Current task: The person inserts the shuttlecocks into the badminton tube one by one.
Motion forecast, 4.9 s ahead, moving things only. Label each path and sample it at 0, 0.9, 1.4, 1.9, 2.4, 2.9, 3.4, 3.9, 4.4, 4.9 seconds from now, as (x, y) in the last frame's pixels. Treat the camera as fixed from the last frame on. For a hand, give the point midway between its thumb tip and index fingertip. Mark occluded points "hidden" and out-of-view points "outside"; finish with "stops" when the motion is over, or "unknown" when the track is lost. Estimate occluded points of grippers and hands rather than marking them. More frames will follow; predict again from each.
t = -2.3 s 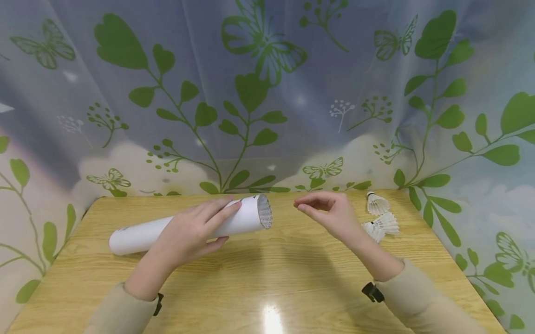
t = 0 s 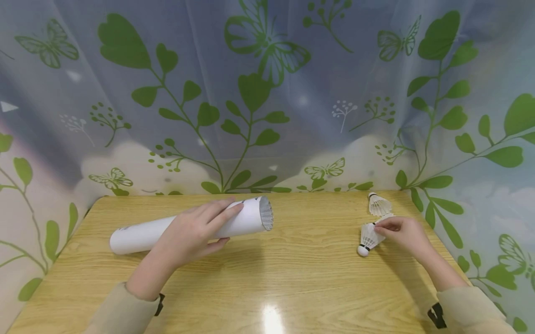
white feather shuttlecock: (369, 238) (345, 217) (323, 195) (301, 188) (281, 192) (270, 203) (268, 206) (266, 206) (267, 205) hidden
right hand: (369, 226) (349, 207) (329, 189) (310, 182) (292, 187) (273, 202) (270, 209) (264, 211) (265, 212) (295, 199)

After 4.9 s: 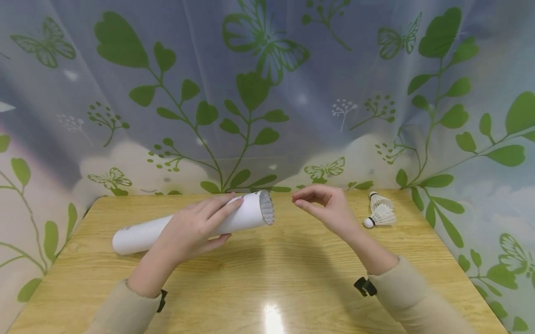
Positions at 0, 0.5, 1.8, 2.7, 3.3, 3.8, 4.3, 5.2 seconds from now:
white feather shuttlecock: (380, 216) (380, 216) (380, 216) (378, 216) (363, 201) (330, 198) (291, 200) (273, 211)
right hand: (294, 199) (343, 187) (388, 206) (383, 211) (363, 194) (332, 191) (298, 195) (270, 211)

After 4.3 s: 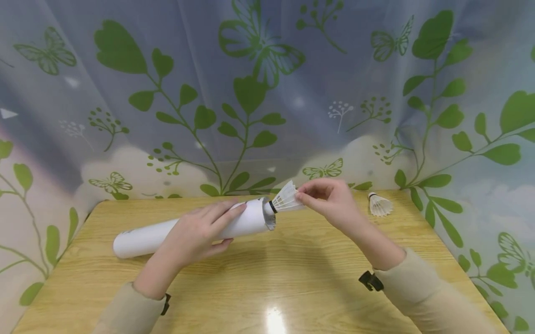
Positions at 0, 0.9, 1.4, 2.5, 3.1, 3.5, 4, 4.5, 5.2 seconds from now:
white feather shuttlecock: (284, 199) (268, 211) (266, 209) hidden hidden hidden hidden hidden hidden
right hand: (296, 196) (268, 213) (264, 216) (336, 188) (375, 190) (384, 197) (390, 202) (389, 204) (388, 198)

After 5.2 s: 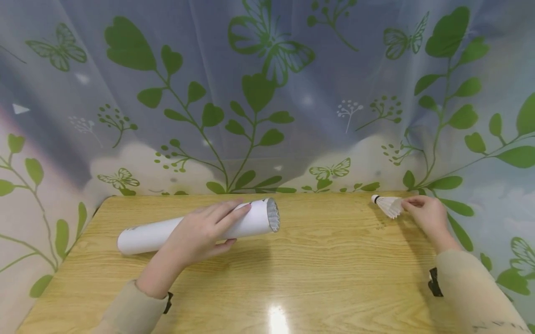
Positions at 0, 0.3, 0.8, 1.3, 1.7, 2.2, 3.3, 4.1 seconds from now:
white feather shuttlecock: (387, 205) (382, 195) (362, 189) (338, 186) (313, 195) (290, 209) (274, 213) (273, 214)
right hand: (396, 199) (390, 190) (371, 180) (346, 174) (322, 182) (300, 193) (277, 202) (275, 203)

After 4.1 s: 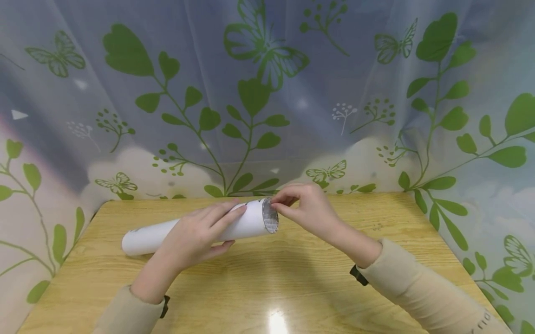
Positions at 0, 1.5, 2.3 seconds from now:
left hand: (240, 221) (253, 231) unknown
right hand: (272, 205) (324, 205) unknown

